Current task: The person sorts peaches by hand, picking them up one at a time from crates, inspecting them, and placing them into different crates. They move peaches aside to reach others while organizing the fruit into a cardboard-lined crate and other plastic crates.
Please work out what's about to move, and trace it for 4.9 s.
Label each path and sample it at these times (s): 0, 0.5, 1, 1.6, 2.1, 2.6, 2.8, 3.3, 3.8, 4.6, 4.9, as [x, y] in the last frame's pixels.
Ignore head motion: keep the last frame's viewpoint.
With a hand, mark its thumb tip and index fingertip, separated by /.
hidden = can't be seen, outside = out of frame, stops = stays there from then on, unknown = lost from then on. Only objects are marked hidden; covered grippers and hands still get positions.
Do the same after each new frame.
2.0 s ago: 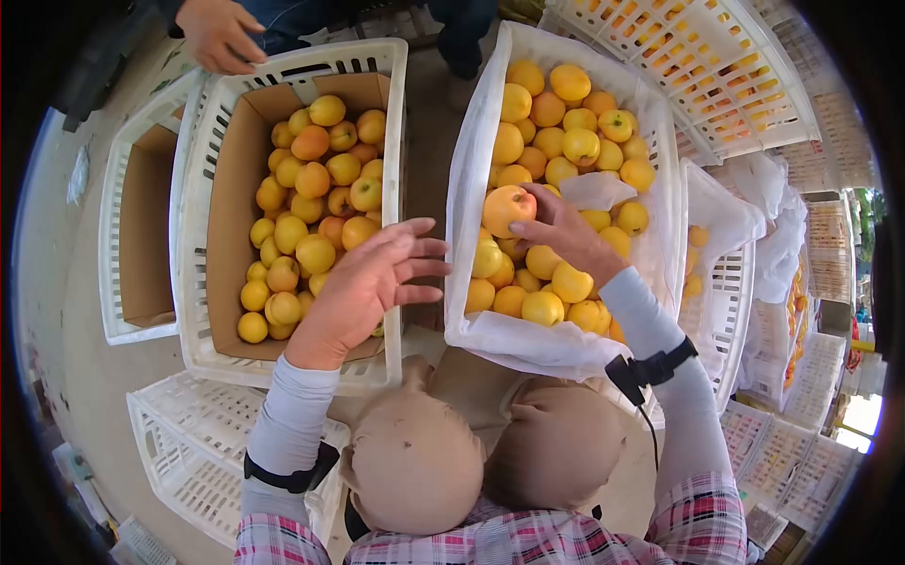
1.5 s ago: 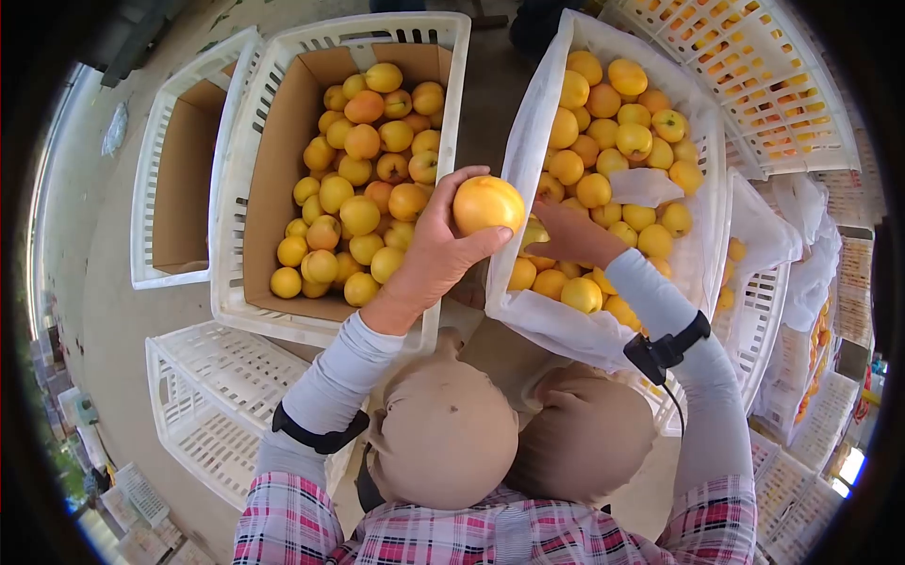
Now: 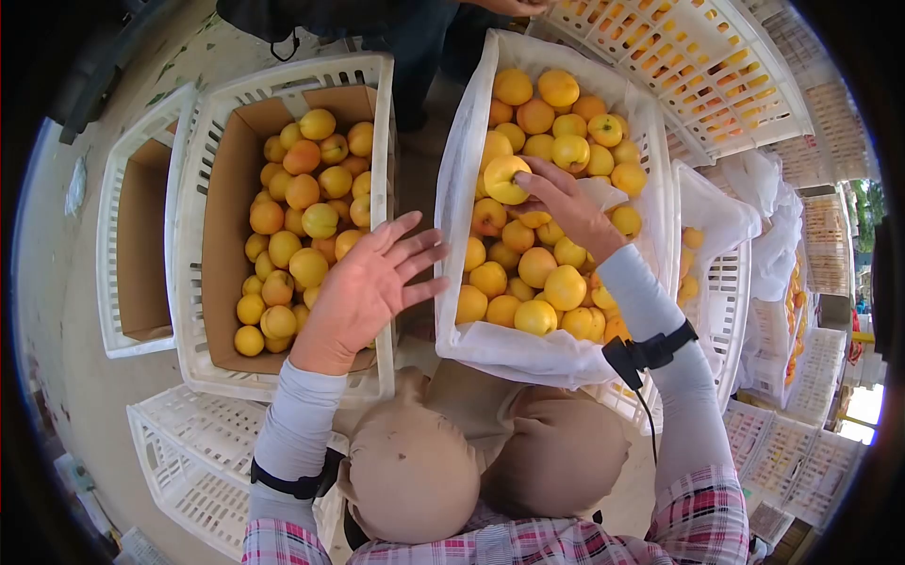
yellow peach: [506, 179] [412, 269] [412, 319] [328, 328] [315, 344] [315, 344] [315, 344] hidden hidden hidden hidden
yellow peach: hidden [530, 209] [421, 252] [325, 280] [284, 312] [276, 324] [309, 314] [130, 282] hidden hidden hidden
yellow peach with dark spots: hidden hidden hidden hidden hidden hidden hidden [514, 237] [521, 235] [556, 218] [512, 231]
left hand: [380, 218]/[418, 215] [382, 220]/[424, 232] [407, 246]/[436, 235] [337, 282]/[322, 258] [296, 331]/[279, 290] [272, 327]/[272, 310] [306, 333]/[310, 304] [134, 277]/[115, 276] [174, 299]/[178, 295] [193, 237]/[189, 209] [471, 251]/[478, 233]
right hand: [516, 181]/[512, 165] [538, 231]/[538, 192] [496, 227]/[481, 169] [545, 236]/[538, 222] [552, 252]/[546, 238] [557, 259]/[552, 243] [554, 261]/[551, 246] [578, 247]/[577, 233] [526, 239]/[530, 216] [575, 196]/[538, 219] [557, 210]/[509, 209]

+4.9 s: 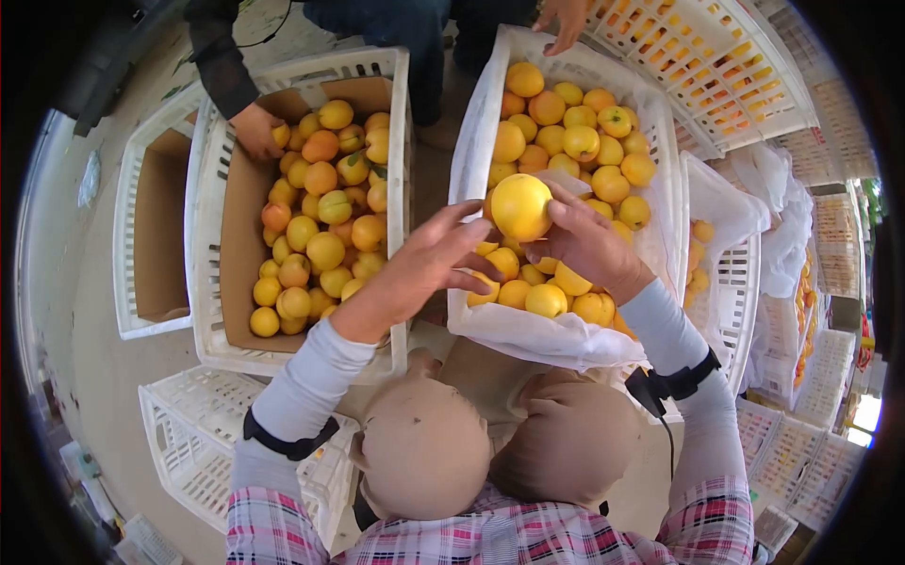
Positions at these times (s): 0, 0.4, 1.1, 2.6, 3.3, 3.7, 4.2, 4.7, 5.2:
yellow peach with dark spots: [520, 206] [460, 217] [153, 250] hidden hidden hidden hidden hidden hidden
creased yellow peach: hidden hidden [616, 271] [615, 270] [546, 246] [526, 220] [454, 257] hidden hidden
creased orange peach: hidden hidden hidden hidden hidden [597, 242] [459, 195] [272, 253] [273, 249]
yellow peach: hidden hidden hidden hidden hidden hidden hidden [609, 236] [567, 241]
left hand: [481, 224]/[489, 212] [474, 243]/[456, 182] [153, 245]/[144, 241] [399, 259]/[409, 239] [541, 210]/[562, 233] [516, 203]/[539, 210] [443, 186]/[502, 188] [259, 257]/[297, 239] [479, 223]/[520, 237]
right hand: [564, 189]/[519, 190] [512, 234]/[491, 189] [610, 216]/[605, 203] [607, 285]/[623, 254] [577, 301]/[572, 257] [631, 220]/[583, 244] [603, 244]/[558, 217] [607, 252]/[617, 225] [620, 195]/[566, 213]

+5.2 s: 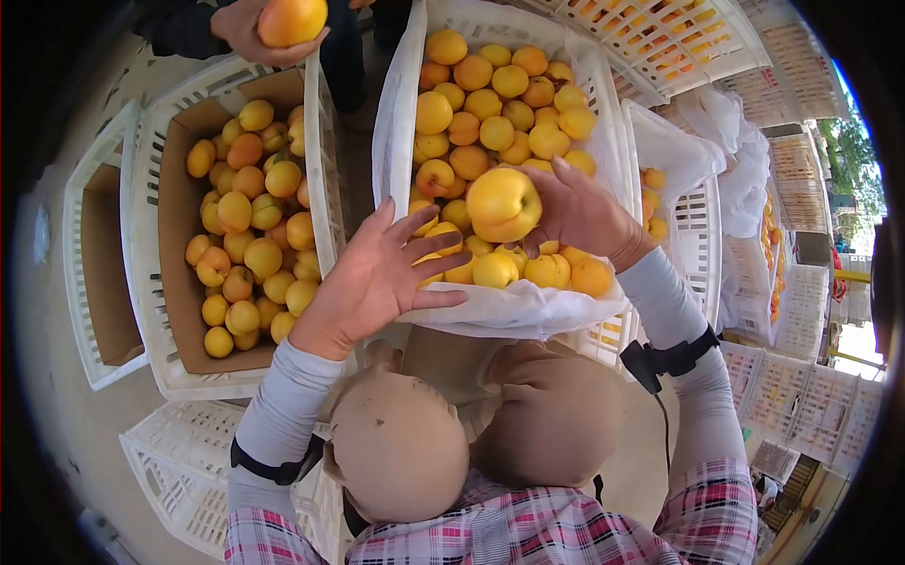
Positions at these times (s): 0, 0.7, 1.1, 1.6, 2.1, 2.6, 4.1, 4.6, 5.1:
yellow peach: [503, 205] [402, 263] [435, 285] [261, 276] [240, 319] [240, 319] [240, 319] hidden hidden
large yellow blushed peach: hidden [487, 214] [452, 217] [230, 227] [209, 313] [202, 315] [194, 296] [198, 293] [192, 299]
left hand: [396, 200]/[447, 208] [374, 200]/[407, 214] [451, 232]/[435, 192] [221, 234]/[230, 223] [207, 306]/[213, 297] [204, 310]/[208, 303] [201, 315]/[188, 275] [201, 304]/[187, 274] [241, 259]/[240, 238]
right hand: [554, 146]/[497, 174] [494, 224]/[481, 193] [475, 168]/[450, 235] [548, 184]/[556, 192] [530, 205]/[531, 185] [526, 222]/[526, 204] [529, 239]/[530, 221] [534, 234]/[543, 214] [572, 137]/[568, 107]

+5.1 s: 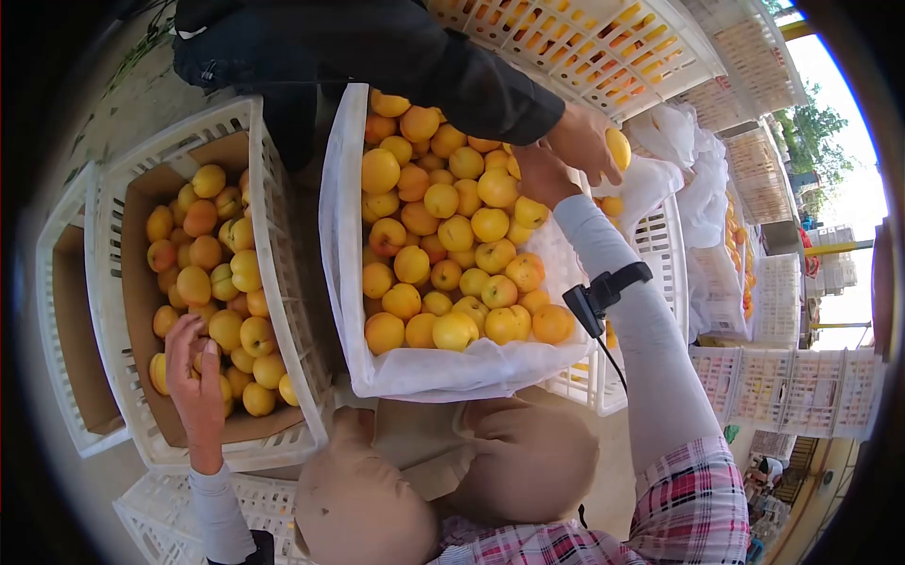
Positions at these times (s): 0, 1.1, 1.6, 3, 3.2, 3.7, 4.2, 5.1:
large golden peach: hidden [349, 243] [222, 327] [152, 290] stops
yellow peach: hidden hidden hidden [472, 195] [496, 190] [306, 347] [151, 323] [150, 325]
left hand: [205, 345]/[200, 324] [354, 304]/[313, 242] [225, 353]/[203, 312] [242, 374]/[237, 348] [247, 363]/[247, 333] [292, 365]/[294, 318] [158, 337]/[131, 321] [136, 326]/[133, 298]
right hand: [523, 181]/[517, 149] [374, 232]/[336, 248] [388, 313]/[373, 285] [477, 204]/[484, 169] [514, 164]/[479, 188] [366, 364]/[320, 294] [436, 320]/[419, 288] [480, 322]/[467, 298]

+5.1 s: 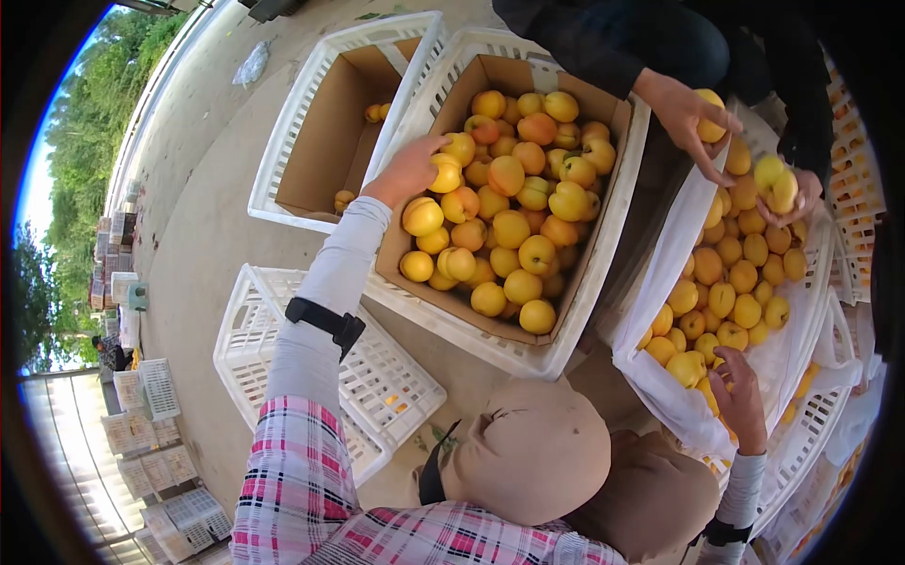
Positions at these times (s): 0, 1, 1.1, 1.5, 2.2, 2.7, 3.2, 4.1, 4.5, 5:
yellow peach: [443, 172] [466, 151] [466, 151] [466, 151] [466, 151] [466, 151] [466, 151] hidden hidden hidden
pale yellow peach: hidden [754, 345] [810, 388] [754, 468] hidden hidden hidden hidden hidden hidden
yellow peach with red patch: [732, 420] [732, 420] [732, 420] [732, 420] [747, 406] [739, 328] [702, 316] [744, 451] [755, 475] [746, 467]
left hand: [432, 163]/[445, 141] [710, 312]/[698, 318] [667, 304]/[667, 282] [638, 302]/[644, 290] [632, 291]/[640, 281] [707, 342]/[715, 314] [701, 351]/[713, 290] [655, 319]/[667, 306] [651, 314]/[663, 301] [650, 312]/[660, 299]
right hand: [715, 377]/[719, 354] [751, 357]/[760, 308] [817, 398]/[816, 363] [749, 470]/[762, 463] [740, 420]/[758, 383] [767, 322]/[737, 313] [730, 304]/[693, 311] [759, 449]/[751, 446] [756, 476]/[765, 480] [716, 494]/[732, 477]

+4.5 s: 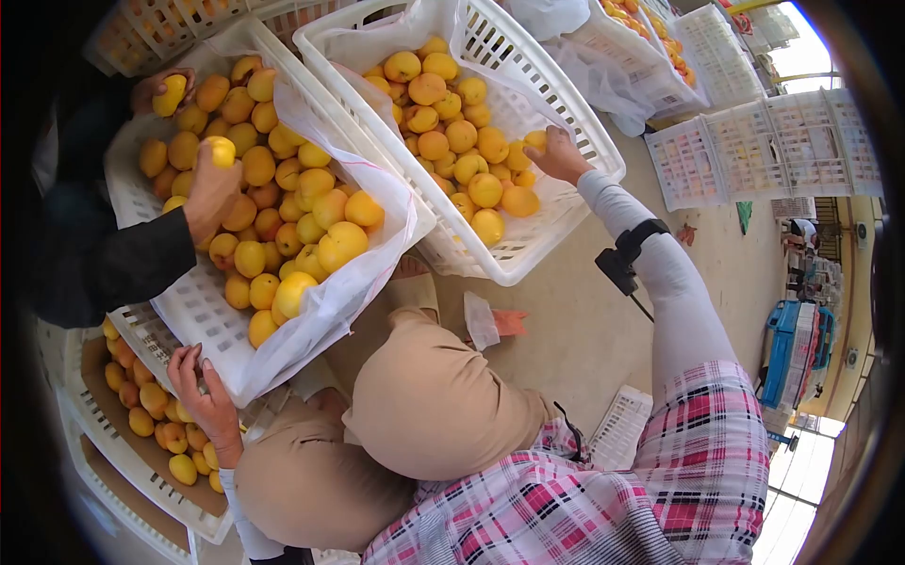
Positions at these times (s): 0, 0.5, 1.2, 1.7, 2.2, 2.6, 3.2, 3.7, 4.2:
yellow peach with red patch: [536, 143] [519, 155] stops
yellow peach: [486, 226] [486, 226] [485, 227] [455, 187] [464, 210] [464, 210] [464, 210] hidden hidden
right hand: [528, 147]/[545, 130] [522, 215]/[517, 182] [501, 241]/[484, 217] [472, 195]/[474, 187] [544, 212]/[541, 206] [505, 228]/[483, 220] [494, 248]/[491, 247] [477, 178]/[491, 167] [486, 244]/[489, 219]

